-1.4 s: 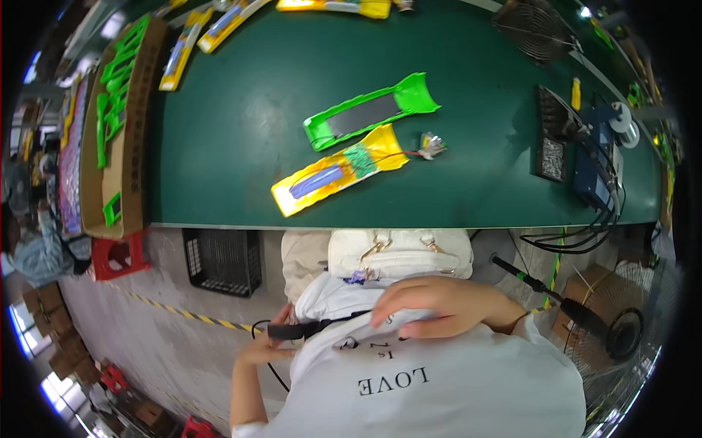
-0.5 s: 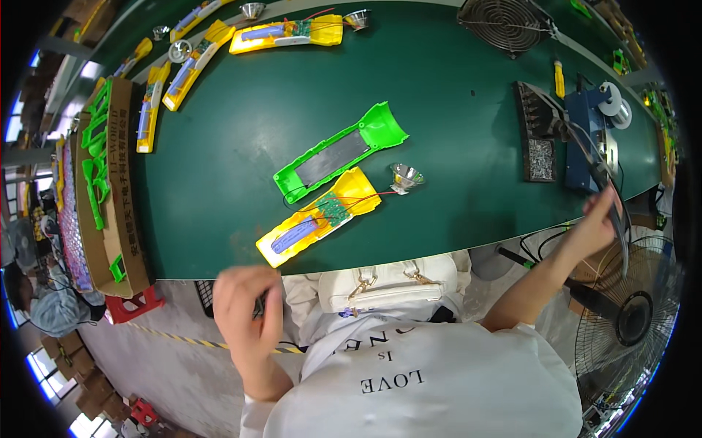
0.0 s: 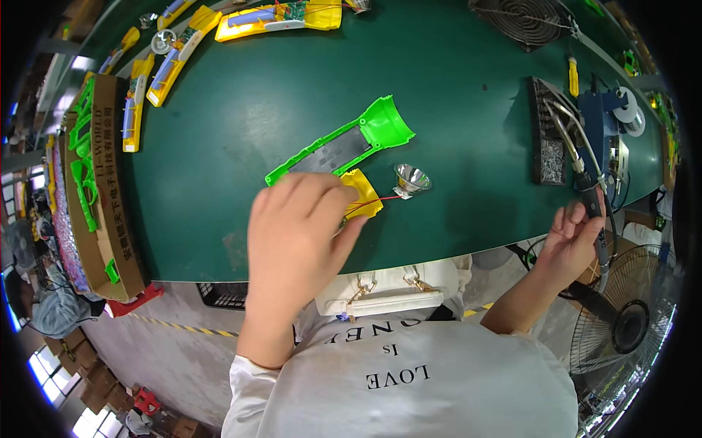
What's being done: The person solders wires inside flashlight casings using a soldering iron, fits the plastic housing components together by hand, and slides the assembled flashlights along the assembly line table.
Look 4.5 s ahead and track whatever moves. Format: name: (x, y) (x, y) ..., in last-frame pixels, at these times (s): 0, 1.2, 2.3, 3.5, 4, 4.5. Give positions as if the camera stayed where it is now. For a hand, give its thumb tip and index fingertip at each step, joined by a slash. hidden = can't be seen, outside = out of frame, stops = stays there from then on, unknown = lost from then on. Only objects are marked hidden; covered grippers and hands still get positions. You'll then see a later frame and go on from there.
soldering iron with solder feed tube: (590, 197) (426, 109) (412, 170) stops
left hand: (349, 216)/(348, 201) (329, 198)/(324, 191) (322, 185)/(321, 178) (324, 182)/(321, 181) (322, 180)/(322, 175) unknown
right hand: (603, 224)/(594, 185) (426, 110)/(419, 96) (399, 182)/(415, 159) (397, 177)/(410, 154) (402, 175)/(417, 155) (400, 178)/(415, 158)

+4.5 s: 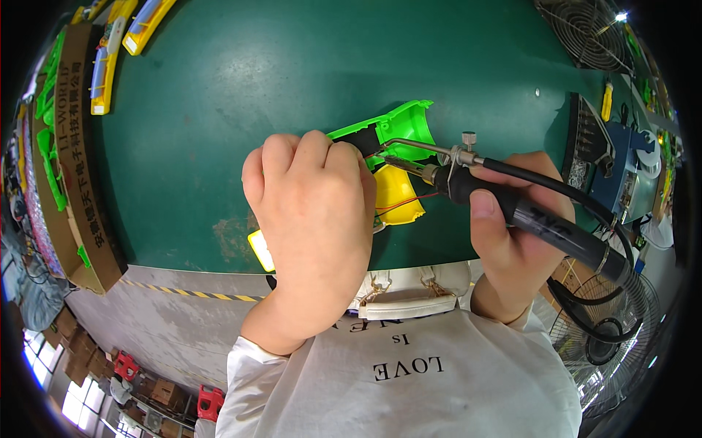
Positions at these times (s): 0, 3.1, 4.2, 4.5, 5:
soldering iron with solder feed tube: (494, 197) (498, 201) (585, 192) (590, 195) (589, 209)
green flashlight casing half: (362, 138) (362, 138) (362, 138) (362, 138) (361, 160)
right hand: (471, 199)/(483, 172) (469, 206)/(484, 175) (606, 211)/(590, 181) (610, 212)/(591, 180) (606, 226)/(597, 197)

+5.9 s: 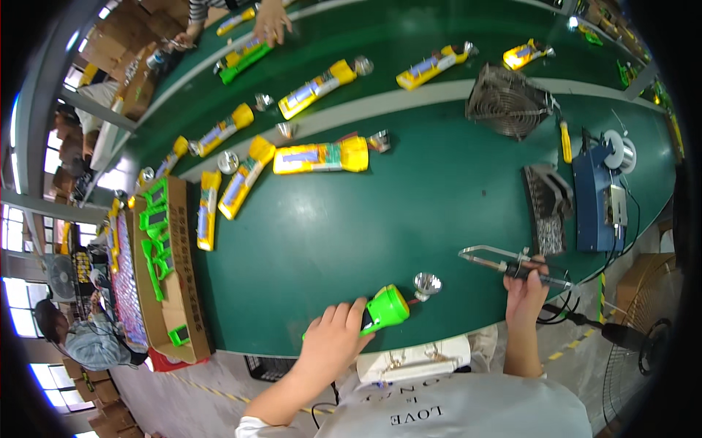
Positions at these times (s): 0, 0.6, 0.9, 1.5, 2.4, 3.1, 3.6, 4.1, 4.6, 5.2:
soldering iron with solder feed tube: (524, 273) (512, 288) (512, 292) (505, 297) (509, 302) (513, 298) (513, 296) (512, 296) (514, 296) (513, 282)
green flashlight casing half: (370, 315) (403, 9) (409, 29) (435, 27) stops
yellow flashlight half with electronics: (378, 324) (401, 23) (398, 50) (413, 45) (436, 38) stops
yellow flashlight half with electronics: (524, 54) (524, 54) (524, 54) (524, 54) (486, 64) (478, 74) (473, 71) (467, 67) (436, 53) (360, 196)
yellow flashlight half with electronics: (432, 68) (432, 68) (432, 68) (432, 68) (432, 68) (432, 68) (447, 57) (443, 54) (397, 56) (336, 163)
left hand: (369, 336)/(361, 301) (410, 25)/(385, 5) (415, 42)/(398, 17) (512, 69)/(507, 45) (474, 71)/(464, 51) (478, 71)/(455, 54) (467, 81)/(468, 61) (462, 76)/(462, 57) (434, 66)/(429, 45) (352, 226)/(357, 191)
right hand: (531, 271)/(528, 265) (508, 289)/(507, 283) (502, 296)/(507, 284) (489, 300)/(495, 282) (490, 302)/(497, 287) (493, 300)/(504, 281) (495, 298)/(504, 280) (494, 298)/(501, 279) (497, 299)/(504, 279) (509, 287)/(511, 273)

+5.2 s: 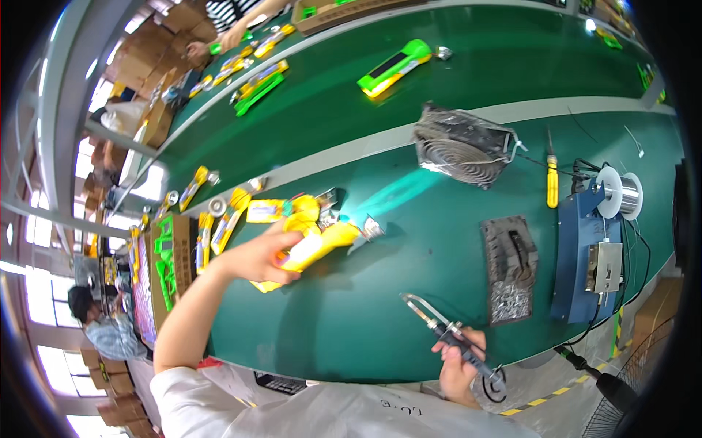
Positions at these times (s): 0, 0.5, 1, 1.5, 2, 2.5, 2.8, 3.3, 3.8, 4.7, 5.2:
soldering iron with solder feed tube: (457, 344) (474, 322) (479, 317) (490, 311) (484, 317) (475, 324) (478, 325) (480, 324) (395, 326) (352, 320) (349, 321)
yellow flashlight half with electronics: (310, 251) (322, 279) (349, 322) (352, 339) stops
yellow flashlight half with electronics: (294, 219) (281, 268) (273, 267) stops
green flashlight casing half: hidden (177, 345) (177, 345) (177, 345) (170, 318) (328, 314) (342, 313) (335, 316) stops
left hand: (295, 278)/(305, 248) (302, 302)/(303, 280) (326, 348)/(320, 329) (212, 335)/(203, 325) (158, 323)/(158, 317) (308, 314)/(309, 308) (343, 343)/(341, 333) (331, 350)/(327, 347) (292, 340)/(288, 337) (296, 331)/(295, 329) (295, 329)/(294, 329)
right hand: (450, 349)/(459, 333) (471, 323)/(471, 310) (486, 321)/(484, 305) (498, 319)/(493, 301) (493, 326)/(489, 307) (484, 331)/(481, 310) (488, 332)/(483, 313) (489, 333)/(484, 310) (392, 329)/(392, 310) (347, 324)/(343, 315) (345, 325)/(340, 317)

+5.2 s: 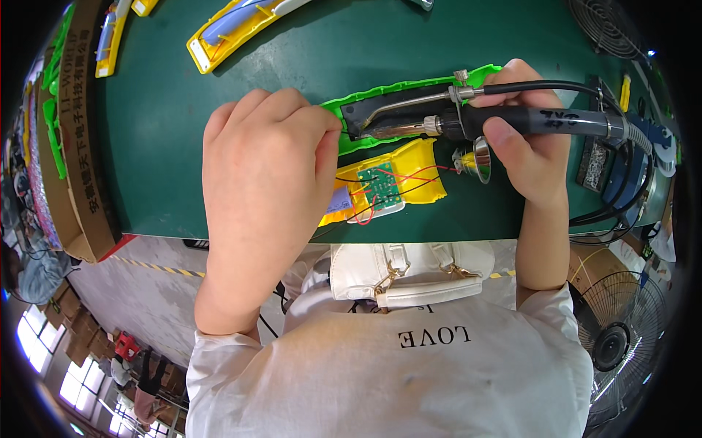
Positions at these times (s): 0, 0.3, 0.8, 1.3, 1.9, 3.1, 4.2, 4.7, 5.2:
soldering iron with solder feed tube: (507, 120) (506, 121) (662, 135) (667, 143) (659, 145) (519, 117) (504, 113) (503, 114) (558, 103)
left hand: (321, 130)/(319, 131) (319, 132)/(319, 129) (321, 138)/(319, 134) (318, 153)/(315, 145) (312, 153)/(309, 146) (320, 133)/(318, 130) (324, 132)/(323, 130) unknown

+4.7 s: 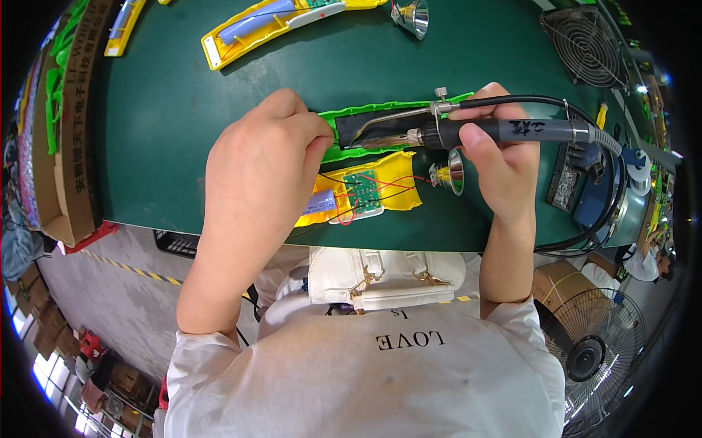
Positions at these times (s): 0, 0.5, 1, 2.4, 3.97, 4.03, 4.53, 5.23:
soldering iron with solder feed tube: (477, 131) (528, 124) (530, 105) (522, 164) (509, 163) stops
right hand: (460, 130)/(459, 117) (519, 114)/(511, 102) (537, 100)/(513, 83) (499, 164)/(508, 128) (479, 173)/(499, 116) stops

